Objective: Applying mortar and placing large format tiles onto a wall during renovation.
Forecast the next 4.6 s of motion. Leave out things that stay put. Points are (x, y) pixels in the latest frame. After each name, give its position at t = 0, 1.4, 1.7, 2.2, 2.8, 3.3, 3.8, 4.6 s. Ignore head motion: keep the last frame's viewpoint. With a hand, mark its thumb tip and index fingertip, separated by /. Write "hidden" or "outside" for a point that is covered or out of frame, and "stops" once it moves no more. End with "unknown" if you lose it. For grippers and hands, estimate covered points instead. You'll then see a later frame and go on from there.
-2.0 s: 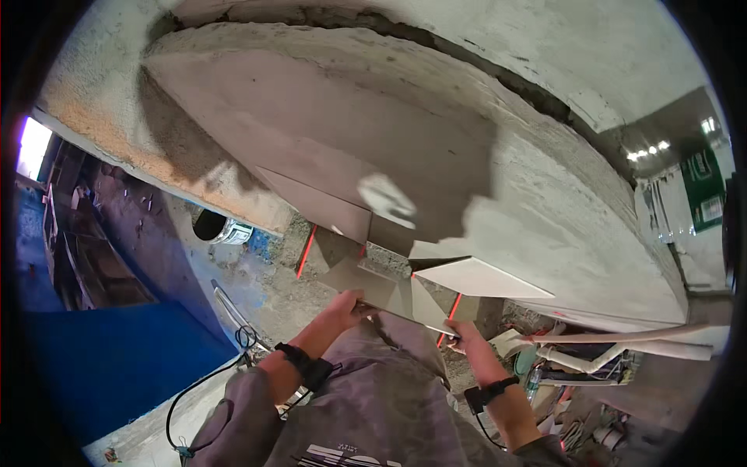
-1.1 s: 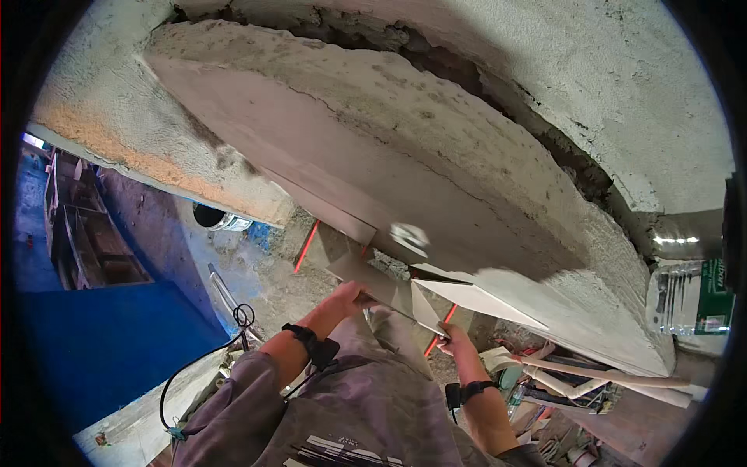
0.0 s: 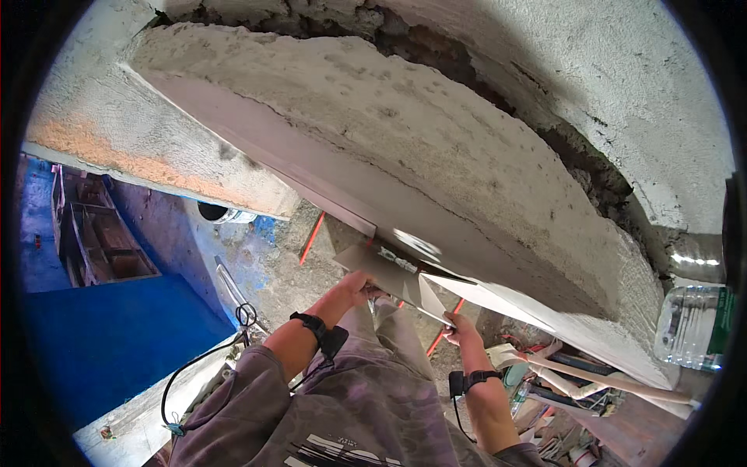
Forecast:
large beige tile: (394, 284) (422, 268) (423, 267) (390, 263) (367, 276) (340, 270) stops
large beige tile with textured back: (333, 210) (333, 210) (333, 210) (333, 210) (319, 201) (307, 196) (303, 196) (301, 202)
left hand: (377, 275)/(382, 273) (363, 224)/(356, 227) (359, 220)/(354, 224) (362, 235)/(350, 230) (283, 183)/(271, 176) (276, 170)/(271, 165) (275, 171)/(266, 166) (271, 176)/(264, 177)
right hand: (446, 312)/(448, 316) (463, 290)/(460, 290) (462, 296)/(464, 294) (422, 286)/(428, 269) (411, 322)/(410, 319) (391, 250)/(396, 254) (380, 248)/(387, 253) (375, 248)/(384, 251)

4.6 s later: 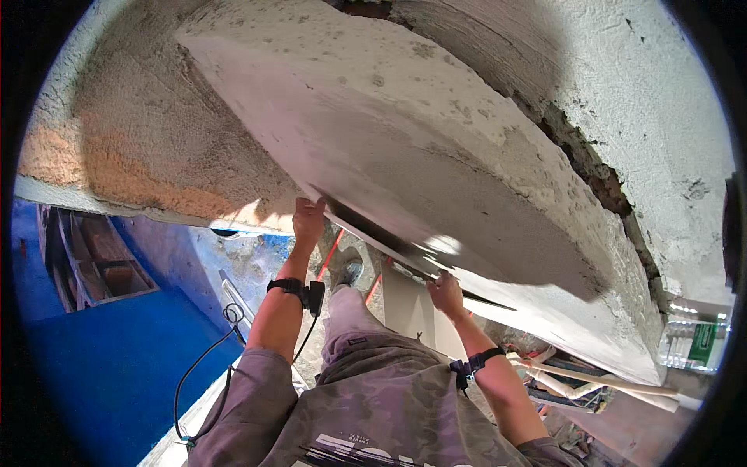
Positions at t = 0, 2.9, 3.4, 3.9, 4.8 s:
large beige tile with textured back: (376, 243) (362, 244) (347, 241) (345, 242) (352, 257)
right hand: (430, 281)/(436, 283) (405, 258)/(405, 253) (396, 253)/(393, 243) (397, 250)/(394, 240) (394, 246)/(393, 240)

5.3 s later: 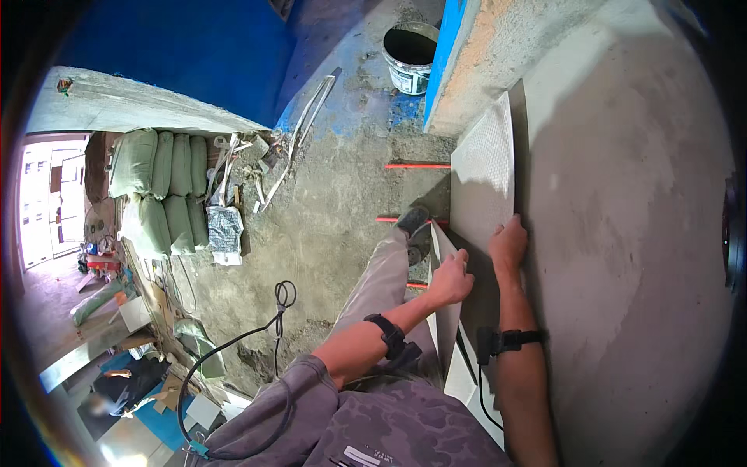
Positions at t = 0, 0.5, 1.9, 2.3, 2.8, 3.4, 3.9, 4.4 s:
large beige tile: (444, 306) (447, 309) (459, 301) stops
large beige tile with textured back: (482, 189) (483, 189) (486, 184) (485, 180) (485, 180) (485, 173) stops
left hand: (469, 276)/(464, 258) (473, 279)/(469, 261) (497, 281)/(495, 256) (495, 284)/(493, 259) (491, 283)/(484, 254) (491, 280)/(479, 248) (483, 281)/(470, 244) (491, 278)/(478, 246)

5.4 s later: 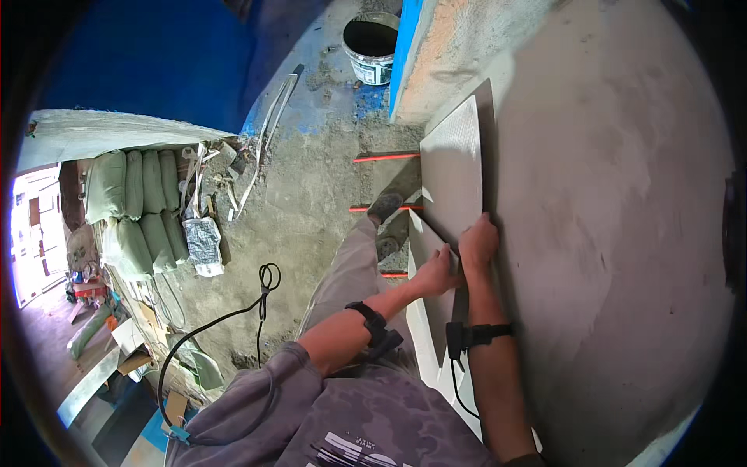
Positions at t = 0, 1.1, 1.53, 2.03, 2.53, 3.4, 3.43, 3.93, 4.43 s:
large beige tile: (431, 292) (422, 263) stops
large beige tile with textured back: (453, 177) (447, 168) (447, 167) (447, 162) stops
right hand: (474, 227)/(479, 222) (470, 201)/(478, 202) (469, 201)/(479, 204) (469, 197)/(478, 200) (467, 188)/(476, 191) stops

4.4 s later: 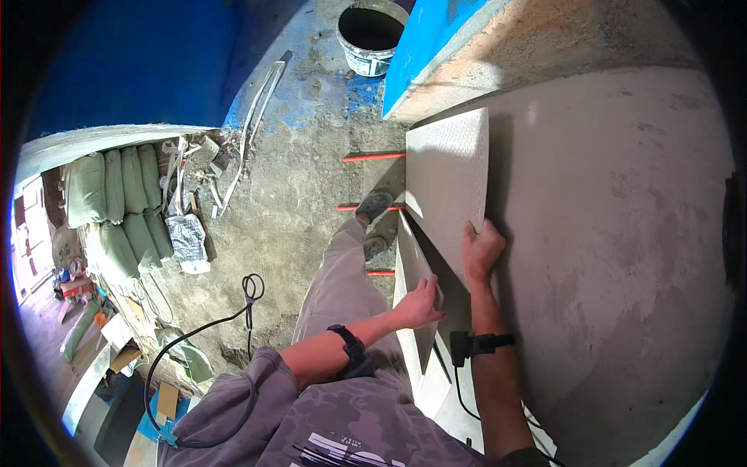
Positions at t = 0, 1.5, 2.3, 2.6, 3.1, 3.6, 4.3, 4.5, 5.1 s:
large beige tile: (417, 286) (422, 283) (422, 280) (422, 279) (426, 278) (451, 297) (521, 399) (512, 393) (508, 413)
large beige tile with textured back: (448, 184) (448, 183) (449, 183) (449, 182) (449, 182) (454, 183) (452, 205) (455, 196) (459, 216)
right hand: (469, 224)/(476, 227) (468, 222)/(474, 226) (471, 220)/(476, 223) (472, 219)/(479, 223) (471, 221)/(478, 223) (481, 259)/(491, 242) (464, 286)/(487, 279) (454, 288)/(476, 282) (456, 310)/(462, 307)

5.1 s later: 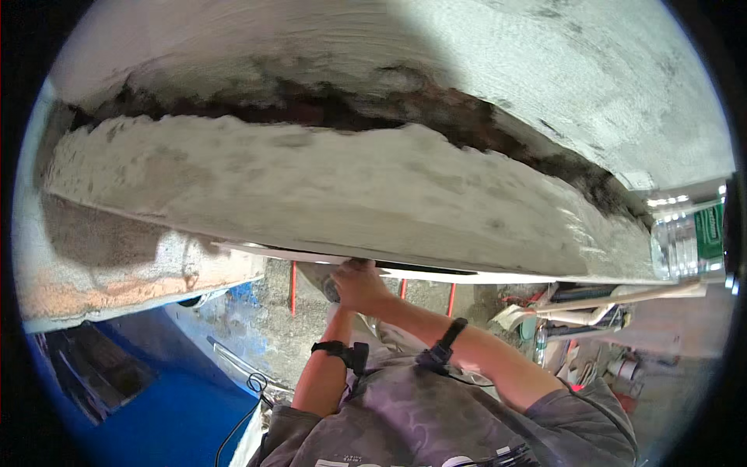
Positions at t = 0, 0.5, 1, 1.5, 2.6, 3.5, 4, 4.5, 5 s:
large beige tile: (403, 274) (431, 276) (439, 290) (432, 287) (373, 304) (352, 312) (352, 312) hidden hidden
left hand: (364, 263)/(341, 267) (358, 263)/(347, 259) (350, 283)/(343, 280) (352, 284)/(349, 285) (225, 248)/(215, 249) (236, 254)/(226, 240) (213, 268)/(226, 265) (214, 269)/(225, 265) (211, 266)/(221, 261)
right hand: (343, 285)/(344, 277) (460, 311)/(459, 306) (470, 292)/(456, 297) (463, 290)/(456, 291) (426, 325)/(426, 325) (373, 264)/(361, 271) (407, 309)/(395, 319) (418, 325)/(408, 337) (419, 328)/(410, 340)

